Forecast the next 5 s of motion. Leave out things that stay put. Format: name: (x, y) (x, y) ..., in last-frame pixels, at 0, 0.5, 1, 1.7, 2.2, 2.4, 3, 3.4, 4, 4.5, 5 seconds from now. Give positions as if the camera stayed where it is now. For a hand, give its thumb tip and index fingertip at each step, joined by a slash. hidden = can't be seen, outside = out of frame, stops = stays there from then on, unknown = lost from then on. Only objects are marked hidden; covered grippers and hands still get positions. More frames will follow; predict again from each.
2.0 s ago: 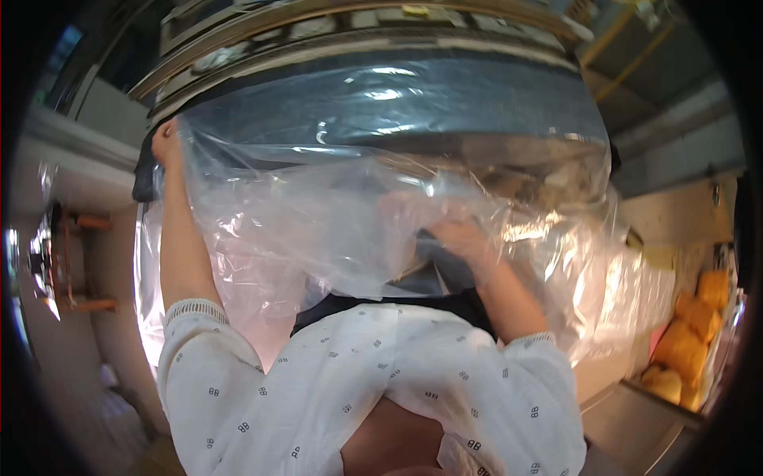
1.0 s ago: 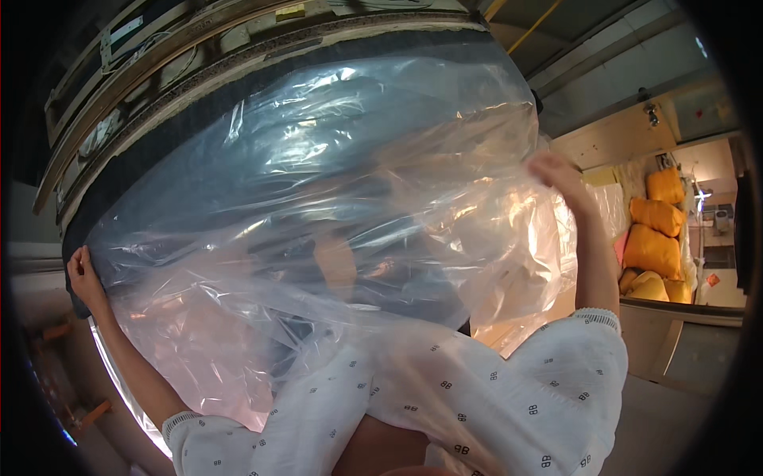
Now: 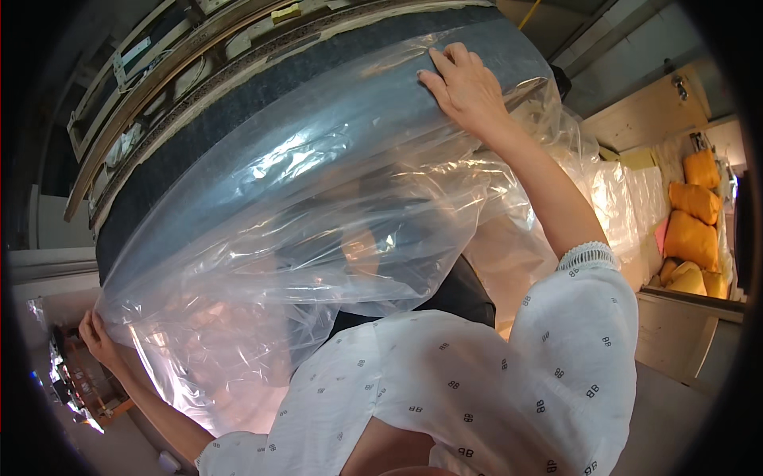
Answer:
large clear plastic sheet: (322, 220) (320, 233) (296, 197) (307, 175) (309, 169) (275, 174) (280, 248) (317, 232) (358, 191) (364, 181) (372, 220)
left hand: (92, 317)/(89, 312) (121, 350)/(118, 348) (99, 224)/(101, 224) (96, 216)/(100, 217) (96, 212)/(98, 212) (68, 249)/(68, 246) (111, 397)/(109, 395) (191, 180)/(188, 157) (379, 76)/(391, 58) (328, 64)/(327, 56) (73, 264)/(69, 261)
right hand: (428, 77)/(438, 54) (435, 30)/(439, 24) outside outside outside outside (352, 105)/(343, 91) (385, 111)/(375, 80) (413, 126)/(392, 78) (427, 53)/(429, 48) (529, 209)/(526, 206)

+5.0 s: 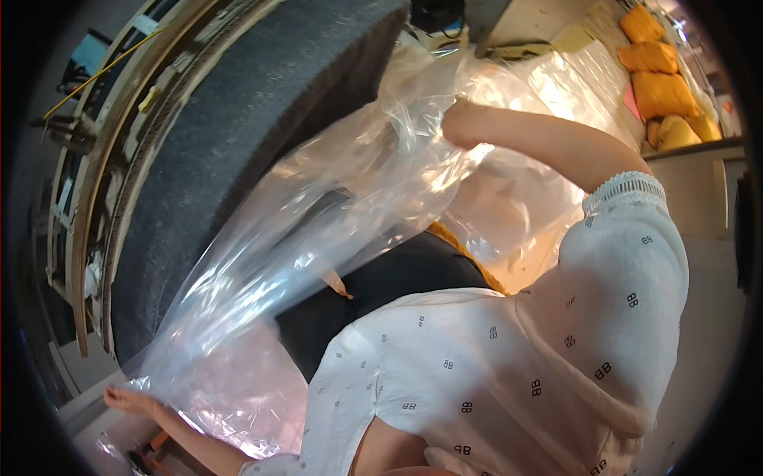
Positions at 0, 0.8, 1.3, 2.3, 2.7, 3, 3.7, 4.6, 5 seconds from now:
large clear plastic sheet: (304, 232) (339, 246) (333, 240) (303, 191) (250, 257) (258, 232) (210, 252) (197, 293) (221, 315)
left hand: (109, 384)/(105, 384) (118, 365)/(116, 368) (118, 366)/(116, 368) (136, 388)/(136, 392) (125, 357)/(126, 361) (122, 371)/(124, 369) (113, 366)/(114, 368) (119, 372)/(120, 374) (123, 381)/(124, 381)
right hand: (465, 141)/(461, 139) (482, 113)/(485, 121) (439, 95)/(427, 72) (341, 5)/outside outside (274, 327)/(267, 310) (129, 364)/(125, 364) unknown

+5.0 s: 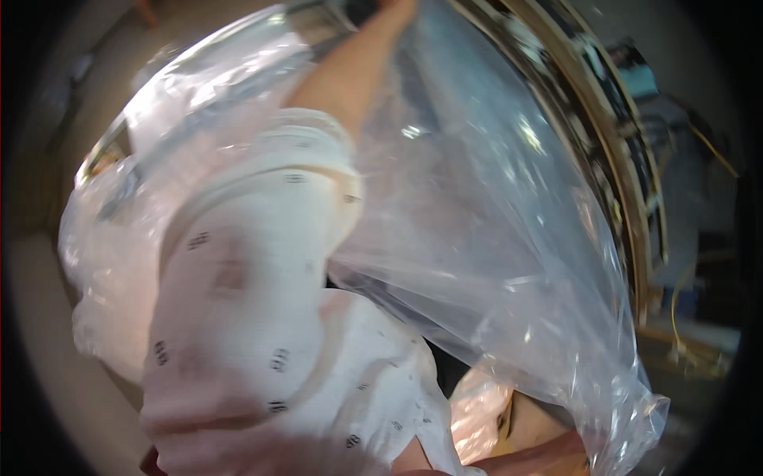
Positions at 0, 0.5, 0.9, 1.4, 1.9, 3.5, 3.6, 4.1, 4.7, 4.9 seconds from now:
large clear plastic sheet: (477, 220) (513, 291) (489, 272) (484, 264) (480, 270) (455, 198) (455, 194) (451, 177) (422, 156) (427, 155)
right hand: (716, 307)/(723, 312) (599, 398)/(621, 390) (595, 345)/(608, 347) (608, 321)/(603, 324) (593, 315)/(594, 315) (625, 324)/(622, 323) (626, 323)/(623, 319) (621, 330)/(617, 329) (595, 345)/(597, 345) (594, 343)/(597, 343)

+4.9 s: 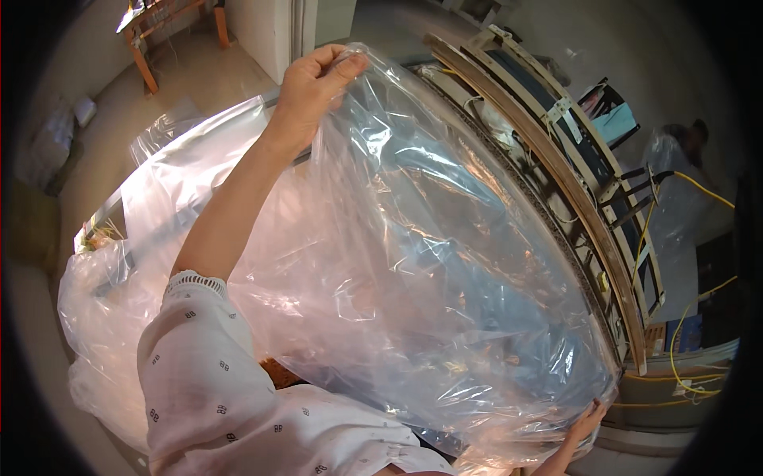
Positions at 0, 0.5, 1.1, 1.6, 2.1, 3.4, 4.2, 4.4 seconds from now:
large clear plastic sheet: (399, 268) (404, 273) (409, 292) (435, 353) (427, 373) (460, 349) (515, 376) (519, 380)
left hand: (360, 61)/(362, 66) (357, 56)/(363, 59) (400, 127)/(398, 91) (438, 243)/(440, 182) (424, 234)/(446, 191) (338, 109)/(342, 97) (514, 224)/(512, 212) (523, 236)/(521, 228)
right hand: (594, 403)/(598, 401) (594, 403)/(598, 400) (614, 383)/(623, 372) (498, 227)/(487, 207) (480, 251)/(466, 248) (542, 331)/(562, 322) (603, 403)/(600, 393) (603, 405)/(601, 395)

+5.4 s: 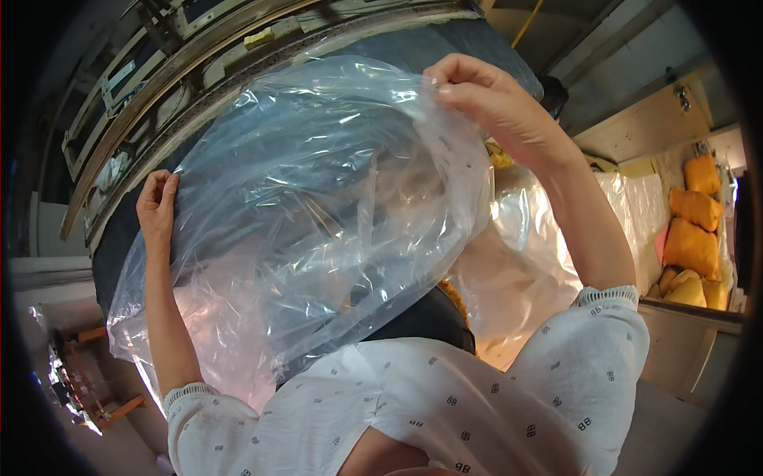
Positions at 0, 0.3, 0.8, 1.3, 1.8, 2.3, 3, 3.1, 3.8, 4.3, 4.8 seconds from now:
large clear plastic sheet: (310, 220) (300, 210) (280, 263) (290, 286) (251, 257) (256, 229) (251, 215) (253, 211) (251, 253) (289, 335) (300, 378)
left hand: (171, 177)/(170, 180) (181, 180)/(176, 182) (171, 321)/(168, 323) (209, 362)/(204, 361) (114, 307)/(114, 300) (117, 188)/(119, 183) (111, 197)/(115, 202) (108, 198)/(115, 201) (99, 264)/(95, 260) (350, 166)/(349, 154) (344, 259)/(350, 238)
right hand: (437, 97)/(432, 98) (453, 44)/(449, 37) (353, 78)/(355, 74) (340, 81)/(352, 69) (334, 9)/(338, 7) (352, 23)/(358, 22) (385, 1)/(399, 10) outside/(401, 10) (343, 75)/(338, 79) (372, 201)/(352, 201) (356, 289)/(340, 251)

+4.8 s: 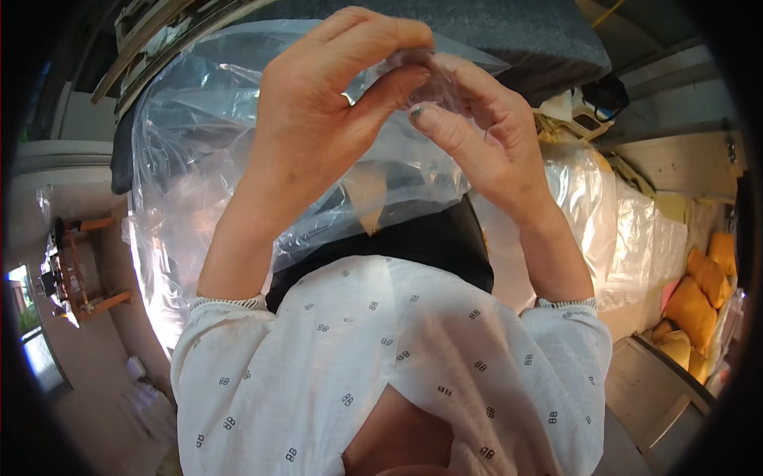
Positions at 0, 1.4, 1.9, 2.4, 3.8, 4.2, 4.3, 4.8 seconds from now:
large clear plastic sheet: (322, 208) (445, 63) (398, 92) (289, 121) (329, 122) (372, 101) (397, 89) (368, 111)
left hand: (425, 76)/(445, 43) (134, 131)/(132, 130) (101, 170)/(100, 174) (132, 120)/(131, 123) (128, 109)/(126, 110) (127, 106)/(125, 107) (133, 102)/(131, 103) (110, 160)/(108, 162)
right hand: (429, 108)/(420, 74) (619, 13)/(645, 20) (576, 11)/(582, 8) outside (647, 150)/(614, 113) (677, 177)/(683, 174) unknown

